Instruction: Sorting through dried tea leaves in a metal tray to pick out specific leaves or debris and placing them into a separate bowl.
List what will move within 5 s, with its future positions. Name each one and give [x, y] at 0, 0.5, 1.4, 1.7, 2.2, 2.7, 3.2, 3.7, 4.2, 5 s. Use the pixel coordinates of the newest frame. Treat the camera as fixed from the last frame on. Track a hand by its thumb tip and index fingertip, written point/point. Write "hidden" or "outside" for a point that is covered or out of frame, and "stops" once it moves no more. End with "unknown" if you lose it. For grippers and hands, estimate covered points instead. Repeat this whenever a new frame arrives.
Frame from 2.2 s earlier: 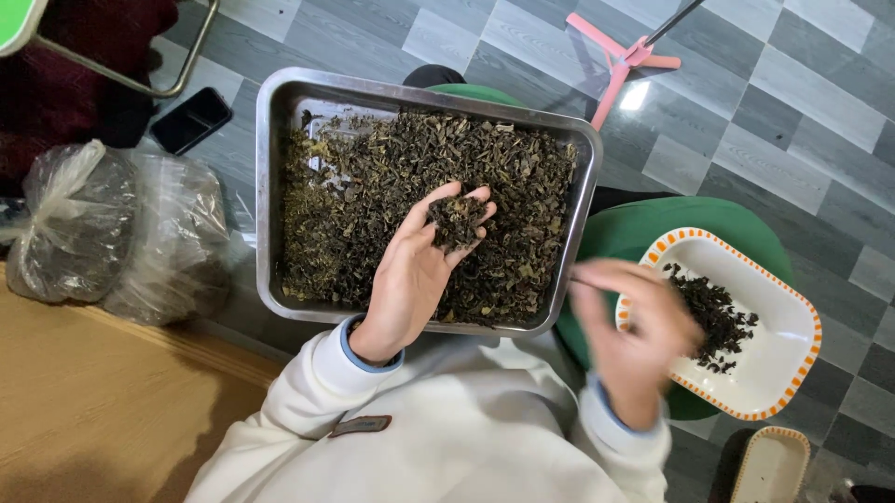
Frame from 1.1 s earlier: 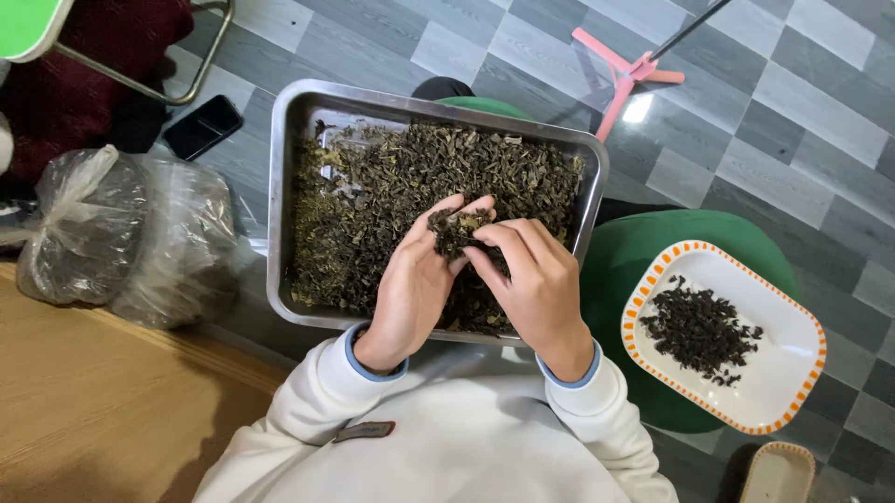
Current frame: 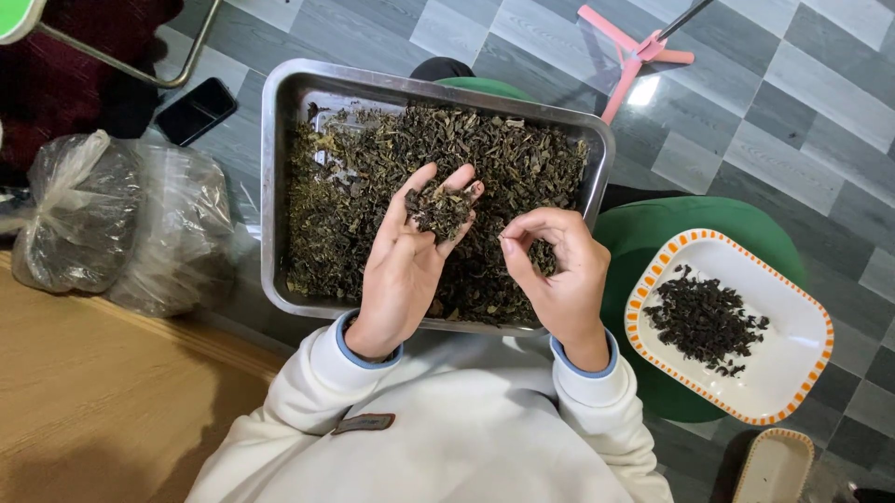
left hand: [432, 234]/[434, 163] [445, 238]/[440, 162] [454, 238]/[452, 173] [453, 238]/[452, 173] [453, 232]/[448, 173] [445, 229]/[448, 176] [417, 243]/[448, 203] [431, 230]/[453, 217] [451, 232]/[436, 243] [438, 243]/[431, 242]
right hand: [506, 236]/[516, 224] [494, 235]/[485, 227] [494, 227]/[472, 226] [490, 230]/[477, 228] [541, 250]/[534, 249] [777, 352]/[785, 345] [693, 313]/[709, 301] [508, 215]/[503, 203] [506, 206]/[505, 204] [736, 333]/[750, 321]

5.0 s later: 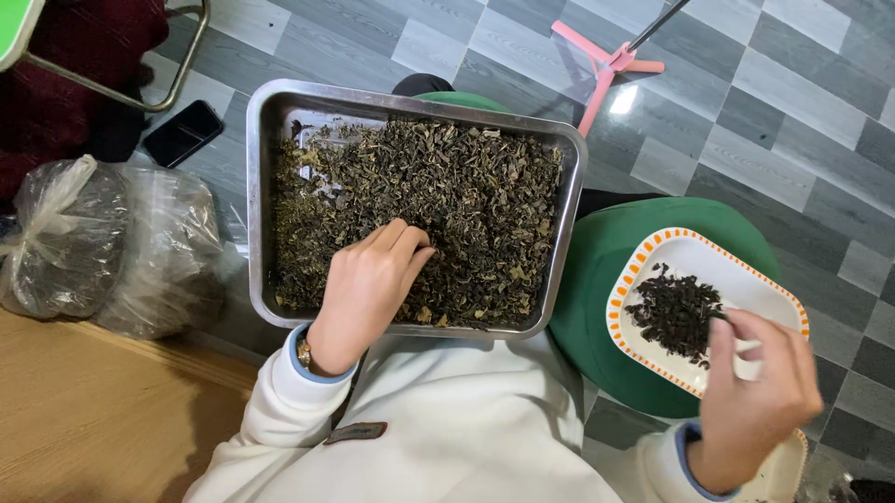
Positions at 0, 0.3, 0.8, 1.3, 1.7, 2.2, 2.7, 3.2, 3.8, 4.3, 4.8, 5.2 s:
left hand: [423, 249]/[416, 248] [401, 222]/[386, 210] [447, 241]/[408, 182] [451, 245]/[429, 172] [443, 247]/[442, 181] [439, 248]/[443, 209] [434, 240]/[442, 235] [431, 236]/[432, 212] [407, 197]/[416, 176] [408, 193]/[417, 175] [414, 190]/[427, 167] [409, 195]/[423, 165]
right hand: [721, 324]/[732, 312] [688, 313]/[705, 301] [476, 238]/[501, 200] [458, 238]/[467, 194] [464, 238]/[459, 197] [467, 243]/[464, 213] [493, 240]/[491, 221] [481, 248]/[482, 234] stops

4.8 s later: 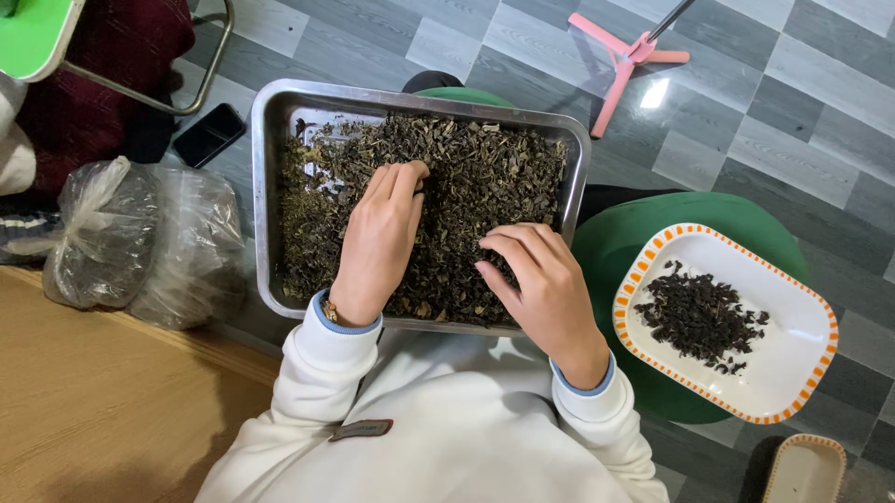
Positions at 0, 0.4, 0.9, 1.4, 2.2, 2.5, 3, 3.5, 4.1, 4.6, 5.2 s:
small dark tea leaf: hidden hidden hidden hidden [427, 206] [439, 231] [455, 234] [453, 240] [465, 239] hidden hidden
left hand: [416, 194]/[427, 172] [411, 199]/[423, 170] [409, 199]/[423, 170] [407, 199]/[424, 173] [421, 218]/[413, 183] [439, 237]/[427, 201] [447, 241]/[438, 212] [445, 243]/[449, 221] [460, 245]/[449, 223] [431, 228]/[424, 199] [415, 220]/[414, 207]
right hand: [480, 258]/[479, 242] [480, 258]/[478, 242] [480, 258]/[478, 243] [479, 259]/[478, 244] [484, 258]/[484, 244] [479, 260]/[481, 244] [453, 245]/[459, 227] [461, 235]/[458, 233] [475, 238]/[475, 236] [498, 238]/[498, 229] [522, 228]/[503, 232]

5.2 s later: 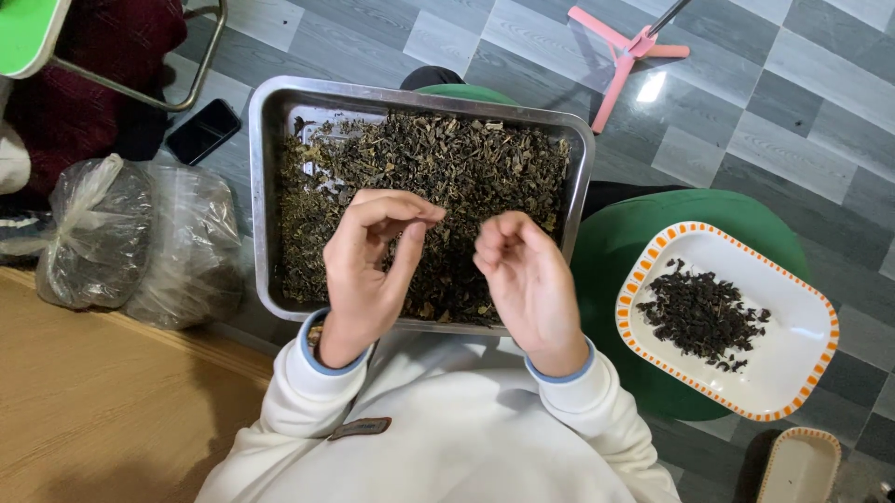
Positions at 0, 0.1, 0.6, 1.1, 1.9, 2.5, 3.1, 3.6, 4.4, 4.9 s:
small clump of dried tea leaves: hidden hidden hidden hidden [453, 228] [452, 217] [452, 216] [466, 214] [465, 228] [486, 230]
left hand: [418, 219]/[417, 206] [418, 222]/[417, 207] [429, 254]/[414, 237] [410, 232]/[409, 226] [437, 251]/[451, 187] [445, 236]/[436, 182] [444, 230]/[445, 190] [430, 225]/[437, 188] [443, 228]/[446, 217] [427, 220]/[440, 214]
right hand: [525, 227]/[506, 231] [556, 237]/[554, 257] [731, 323]/[725, 327] [566, 281]/[572, 270] [465, 244]/[456, 207] [462, 225]/[458, 197] [458, 228]/[453, 191] [471, 222]/[458, 190] [468, 235]/[459, 207] [505, 234]/[484, 209]

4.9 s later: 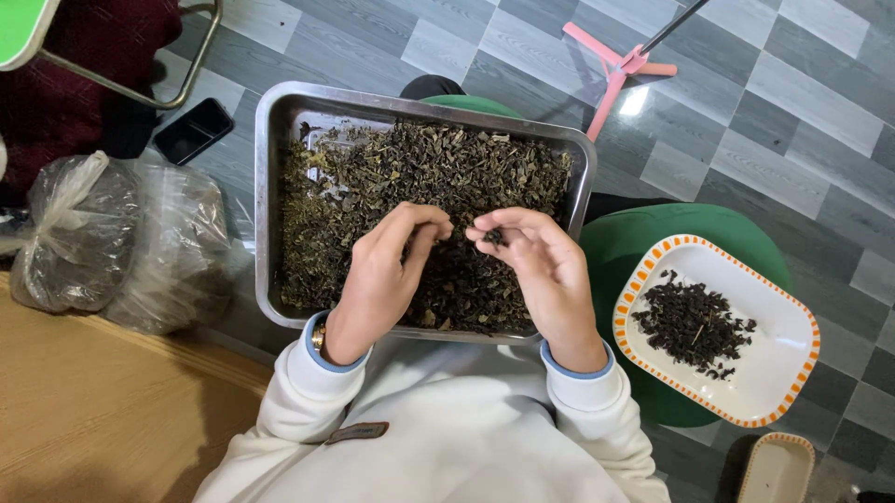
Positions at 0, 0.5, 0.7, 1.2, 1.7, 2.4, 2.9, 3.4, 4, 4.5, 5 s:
dark tea leaf with stem: hidden hidden hidden hidden hidden [460, 234] [468, 244] [482, 258] [484, 258] stops
left hand: [435, 224]/[448, 219] [416, 217]/[437, 196] [426, 227]/[440, 201] [461, 262]/[453, 239] [453, 244]/[448, 241] [449, 235]/[453, 227] [454, 250]/[462, 238] [465, 259]/[472, 254] [473, 259]/[479, 254] [472, 256]/[479, 250] [475, 257]/[480, 245]
right hand: [513, 241]/[491, 215] [572, 237]/[566, 258] [714, 288]/[710, 322] [810, 334]/[762, 333] [476, 254]/[485, 250] [464, 242]/[476, 240] [476, 251]/[484, 251] [490, 258]/[497, 263] [493, 256]/[492, 257] [492, 265]/[491, 256] [499, 260]/[497, 245]

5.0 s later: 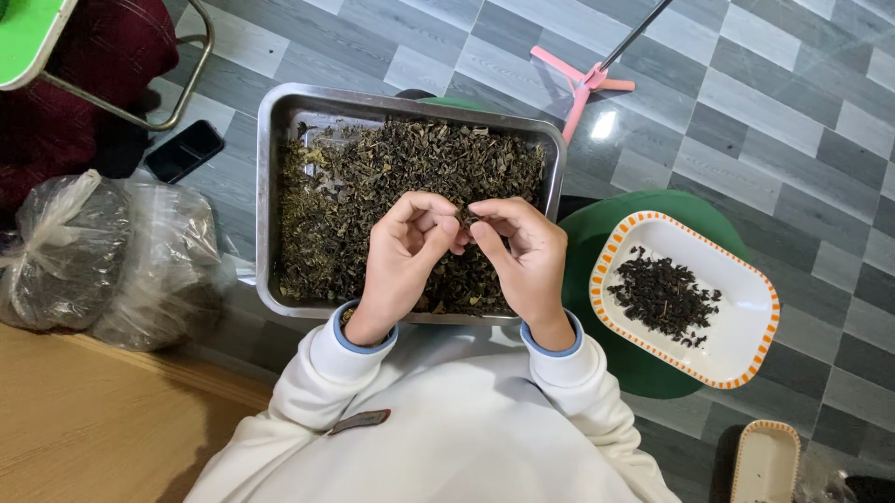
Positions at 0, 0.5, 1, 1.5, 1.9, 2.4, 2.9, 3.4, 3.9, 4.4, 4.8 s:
left hand: [453, 222]/[457, 212] [457, 223]/[451, 207] [460, 237]/[454, 210] [454, 280]/[454, 260] [411, 273]/[383, 249] [428, 259]/[401, 223] [431, 250]/[425, 201] [418, 229]/[424, 172] [426, 224]/[430, 190] [420, 208]/[440, 182] [395, 191]/[424, 165]
right hand: [475, 220]/[472, 207] [473, 217]/[464, 204] [458, 237]/[454, 223] [587, 272]/[583, 272] [715, 306]/[730, 303] [476, 269]/[495, 234] [451, 241]/[458, 206] [443, 223]/[442, 198] [449, 213]/[444, 192] [466, 200]/[458, 185] [471, 196]/[466, 183]

